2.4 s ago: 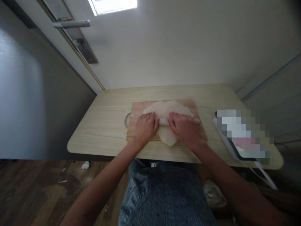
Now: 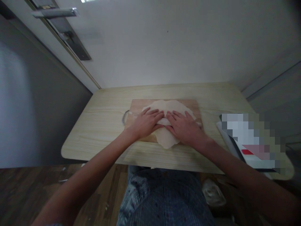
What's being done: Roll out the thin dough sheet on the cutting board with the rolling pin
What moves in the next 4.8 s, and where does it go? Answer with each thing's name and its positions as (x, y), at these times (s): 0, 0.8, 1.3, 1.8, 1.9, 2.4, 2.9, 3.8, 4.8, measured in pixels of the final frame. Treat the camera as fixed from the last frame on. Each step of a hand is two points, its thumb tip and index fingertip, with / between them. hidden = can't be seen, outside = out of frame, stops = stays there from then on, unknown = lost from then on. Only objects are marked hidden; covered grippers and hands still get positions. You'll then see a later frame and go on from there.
wooden rolling pin: (165, 122) (165, 124) (164, 125) (164, 113) (164, 111) (166, 106) (165, 110) (164, 115) (164, 116)
left hand: (163, 126)/(165, 116) (159, 127)/(158, 118) (159, 130)/(157, 119) (161, 103)/(157, 104) (161, 97)/(156, 101) (157, 88)/(154, 93) (156, 100)/(153, 104) (154, 109)/(154, 108) (154, 109)/(153, 108)
right hand: (167, 126)/(165, 115) (173, 130)/(175, 119) (174, 132)/(177, 119) (172, 104)/(174, 98) (173, 99)/(175, 94) (175, 90)/(178, 89) (176, 101)/(177, 102) (185, 104)/(184, 101) (184, 109)/(187, 101)

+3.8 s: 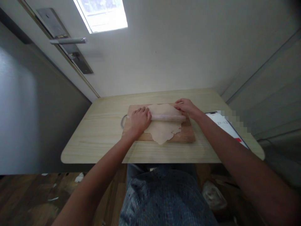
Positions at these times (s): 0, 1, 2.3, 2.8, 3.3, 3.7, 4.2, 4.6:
wooden rolling pin: (158, 117) (158, 118) (158, 117) (158, 116) (158, 108) (158, 111) (158, 120) (159, 117)
left hand: (149, 112)/(149, 112) (149, 112)/(148, 111) (149, 112)/(148, 111) (151, 110)/(150, 109) (152, 101)/(150, 105) (154, 106)/(153, 108) (159, 122)/(155, 116) (158, 114)/(155, 108)
right hand: (175, 107)/(174, 104) (175, 111)/(177, 104) (171, 112)/(175, 116) (166, 115)/(170, 108) (164, 97)/(166, 95) (167, 102)/(170, 97) (174, 117)/(174, 108) (172, 108)/(171, 103)

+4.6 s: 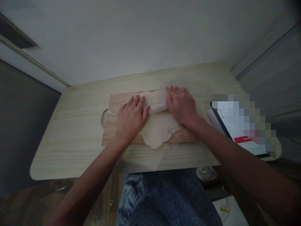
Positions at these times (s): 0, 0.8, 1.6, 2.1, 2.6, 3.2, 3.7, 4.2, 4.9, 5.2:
wooden rolling pin: (150, 110) (149, 102) (149, 108) stops
left hand: (149, 107)/(145, 98) (143, 95)/(141, 96) (133, 98)/(132, 101) (140, 97)/(133, 105) (136, 96)/(129, 105) (133, 97)/(127, 106) (133, 100)/(128, 101) (138, 99)/(139, 100) (144, 106)/(138, 106) (141, 104)/(137, 104)
right hand: (168, 96)/(166, 89) (161, 87)/(161, 79) (159, 97)/(155, 88) (162, 97)/(159, 94) stops

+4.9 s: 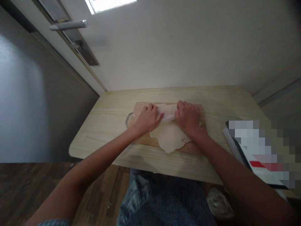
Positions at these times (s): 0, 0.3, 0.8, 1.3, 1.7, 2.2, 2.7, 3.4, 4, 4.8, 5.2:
wooden rolling pin: (167, 118) (167, 118) (165, 114) (166, 108) (168, 111) (166, 111) (167, 108) (167, 104) (167, 104) (166, 110) (165, 112)
left hand: (163, 114)/(158, 114) (162, 112)/(157, 112) (155, 102)/(153, 105) (151, 94)/(152, 94) (151, 100)/(151, 101) (154, 105)/(154, 107) (156, 98)/(155, 101) (157, 94)/(155, 96) (157, 92)/(156, 93) (156, 101)/(155, 104) (154, 106)/(152, 109)
right hand: (179, 110)/(178, 109) (179, 110)/(178, 108) (173, 104)/(173, 102) (173, 96)/(174, 95) (172, 100)/(173, 102) (160, 109)/(161, 103) (163, 99)/(164, 99) (162, 95)/(165, 97) (162, 92)/(164, 94) (161, 101)/(162, 104) (158, 107)/(158, 105)

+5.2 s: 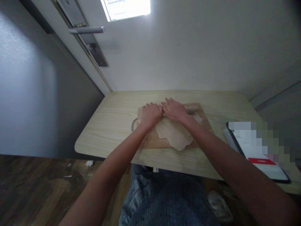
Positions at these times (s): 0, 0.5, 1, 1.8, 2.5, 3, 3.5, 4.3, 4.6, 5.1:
wooden rolling pin: (169, 112) (171, 113) (172, 112) (171, 114) (171, 113) (171, 114) (169, 118) (162, 131) (167, 120) (168, 119)
left hand: (160, 106)/(156, 109) (159, 137)/(163, 126) (162, 139)/(169, 139) (163, 132)/(167, 130) (158, 136)/(164, 132) (158, 150)/(161, 136) (159, 153)/(159, 137) stops
right hand: (163, 107)/(162, 106) (166, 117)/(165, 115) (168, 113)/(168, 111) (167, 114)/(167, 110) (167, 114)/(167, 110) (167, 114)/(168, 111) (166, 118)/(165, 114) (153, 129)/(153, 120) (163, 111)/(163, 103) (162, 114)/(162, 105)

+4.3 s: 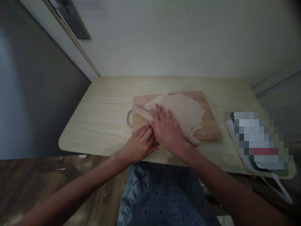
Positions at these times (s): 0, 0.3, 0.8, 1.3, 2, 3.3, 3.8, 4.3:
wooden rolling pin: (163, 124) (167, 111) (168, 110) (162, 120) (159, 119) (166, 112) (167, 111) (160, 115)
left hand: (159, 148)/(157, 134) (160, 149)/(159, 131) (160, 148)/(158, 131) (159, 147)/(157, 133) (158, 148)/(157, 134) (153, 131)/(155, 120) (173, 98)/(170, 90) (163, 104)/(163, 95)
right hand: (152, 123)/(152, 111) (163, 101)/(163, 91) (162, 105)/(162, 94) (155, 109)/(154, 97) (151, 110)/(149, 98) (164, 105)/(165, 103) (164, 116)/(167, 104) (155, 126)/(157, 110)

